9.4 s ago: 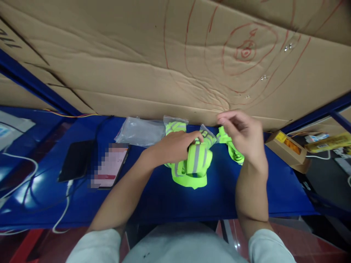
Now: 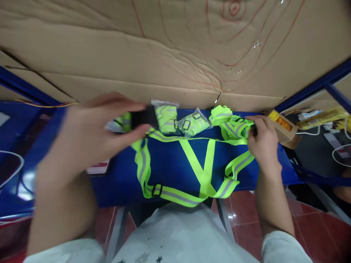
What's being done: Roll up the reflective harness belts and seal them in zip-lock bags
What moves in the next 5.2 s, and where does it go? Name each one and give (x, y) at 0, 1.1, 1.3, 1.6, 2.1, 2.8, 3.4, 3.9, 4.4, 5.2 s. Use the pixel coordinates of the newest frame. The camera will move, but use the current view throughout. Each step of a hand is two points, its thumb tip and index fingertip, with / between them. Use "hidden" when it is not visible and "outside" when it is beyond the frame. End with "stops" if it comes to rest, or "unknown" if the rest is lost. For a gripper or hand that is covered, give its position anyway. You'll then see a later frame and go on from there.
neon green reflective harness belt with black buckle: (202, 174) (192, 147) (191, 152) (185, 152) (176, 139) (194, 127) (185, 122) (186, 127) (184, 125) (190, 127)
right hand: (252, 131)/(245, 118) (201, 107)/(192, 78) (194, 112)/(189, 80) (180, 121)/(176, 83) (192, 139)/(178, 109) (233, 67)/(196, 83) (208, 94)/(196, 99) (190, 121)/(194, 76) (191, 100)/(182, 105) (193, 100)/(187, 102)

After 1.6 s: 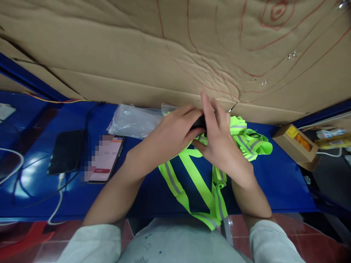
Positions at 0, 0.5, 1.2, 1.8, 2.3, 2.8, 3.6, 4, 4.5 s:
neon green reflective harness belt with black buckle: (200, 175) (195, 166) (215, 150) (209, 148) (209, 152) (206, 150) (211, 151) (206, 154) (213, 152)
left hand: (200, 127)/(206, 119) (204, 144)/(211, 100) (220, 137)/(220, 103) (204, 136)/(217, 125) (215, 142)/(212, 124) (219, 137)/(217, 119) (227, 127)/(224, 116) (221, 133)/(217, 119) (228, 144)/(229, 139)
right hand: (196, 135)/(199, 95) (216, 169)/(199, 126) (278, 85)/(222, 97) (243, 117)/(220, 115) (215, 147)/(223, 89) (221, 123)/(203, 121) (221, 121)/(210, 119) (227, 131)/(210, 112) (225, 123)/(234, 106)

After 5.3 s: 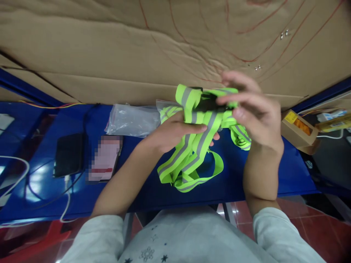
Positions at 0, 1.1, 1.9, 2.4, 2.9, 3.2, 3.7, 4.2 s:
neon green reflective harness belt with black buckle: (196, 135) (214, 123) (210, 122) (210, 118) (207, 124) (206, 131) (199, 132) (199, 123)
left hand: (213, 129)/(216, 123) (201, 132)/(199, 66) (205, 99)/(213, 102) (213, 115)/(215, 106) (220, 131)/(221, 122) (220, 132)/(221, 124) (215, 115)/(223, 133) (217, 125)/(222, 128)
right hand: (221, 117)/(213, 105) (231, 101)/(228, 97) (226, 98)/(212, 102) (222, 101)/(213, 93) unknown

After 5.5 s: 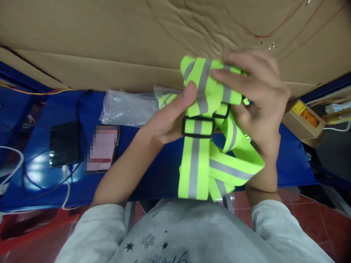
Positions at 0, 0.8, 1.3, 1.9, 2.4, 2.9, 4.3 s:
neon green reflective harness belt with black buckle: (211, 113) (198, 86) (122, 40) (79, 26) (78, 20) (117, 28) (148, 39)
right hand: (225, 101)/(210, 76) (223, 103)/(236, 45) (204, 107)/(203, 105) (198, 120)/(205, 114) (189, 101)/(194, 89) (201, 88)/(209, 77) (209, 92)/(201, 87)

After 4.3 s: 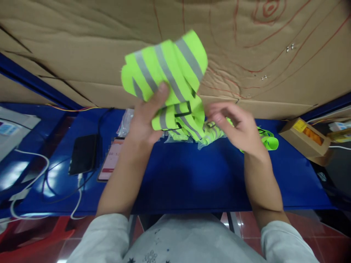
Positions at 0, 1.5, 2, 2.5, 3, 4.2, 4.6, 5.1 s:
neon green reflective harness belt with black buckle: (170, 84) (218, 125) (225, 133) (218, 127) (208, 131) (205, 119) (211, 121) (220, 116)
left hand: (169, 79)/(180, 78) (223, 131)/(223, 129) (233, 141)/(232, 138) (229, 137)/(226, 128) (207, 118)/(213, 113) (208, 103)/(211, 103) (216, 134)/(214, 112) (186, 119)/(192, 98)

